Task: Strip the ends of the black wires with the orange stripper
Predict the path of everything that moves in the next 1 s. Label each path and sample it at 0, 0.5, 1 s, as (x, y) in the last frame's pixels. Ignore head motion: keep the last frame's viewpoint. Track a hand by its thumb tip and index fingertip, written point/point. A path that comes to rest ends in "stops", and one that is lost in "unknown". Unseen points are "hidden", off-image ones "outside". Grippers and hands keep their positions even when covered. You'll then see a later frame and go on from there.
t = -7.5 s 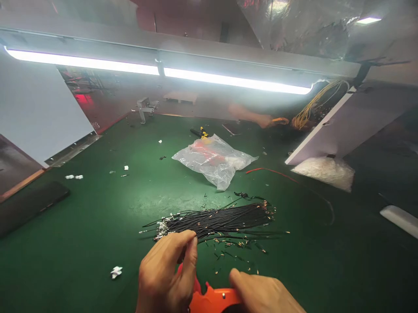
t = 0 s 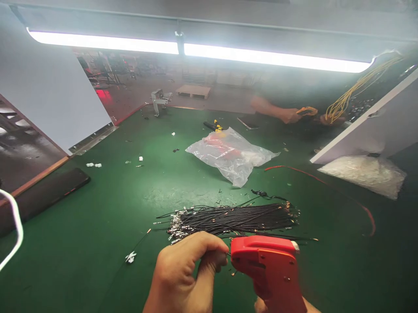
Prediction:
left hand: (215, 248)/(229, 264) (222, 251)/(232, 255) (215, 249)/(232, 260)
right hand: (275, 308)/(251, 289) outside/(246, 297) (229, 252)/(212, 251)

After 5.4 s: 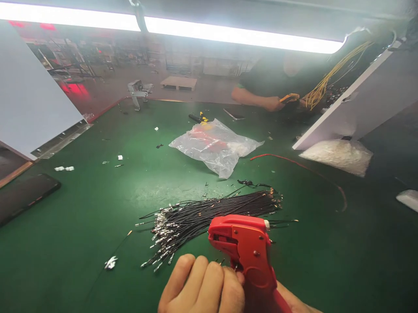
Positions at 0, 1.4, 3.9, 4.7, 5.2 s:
orange wire stripper: (251, 254) (269, 240) hidden hidden (274, 258)
thin black wire: hidden (103, 273) (23, 290) (130, 243) (173, 223)
right hand: outside/(233, 297) (284, 290)/(244, 279) unknown

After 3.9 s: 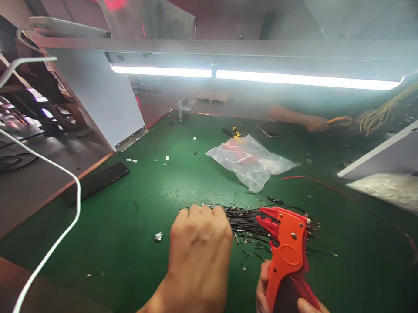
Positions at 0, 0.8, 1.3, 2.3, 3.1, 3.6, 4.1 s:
orange wire stripper: hidden hidden (306, 265) (306, 250) (304, 243) (291, 255) (333, 243)
thin black wire: (138, 224) (190, 216) (219, 212) (260, 234) (248, 227) (236, 232) (288, 254)

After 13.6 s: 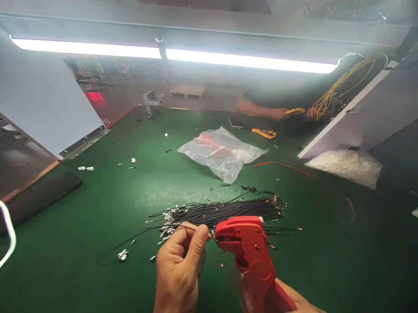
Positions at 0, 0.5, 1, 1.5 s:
thin black wire: (147, 230) (159, 207) (162, 202) (158, 185)
left hand: (208, 224)/(204, 245) (210, 222)/(203, 254) (212, 220)/(202, 257) (208, 218)/(200, 251)
right hand: outside/(238, 302) outside/(233, 278) outside/(225, 284) outside/(235, 295)

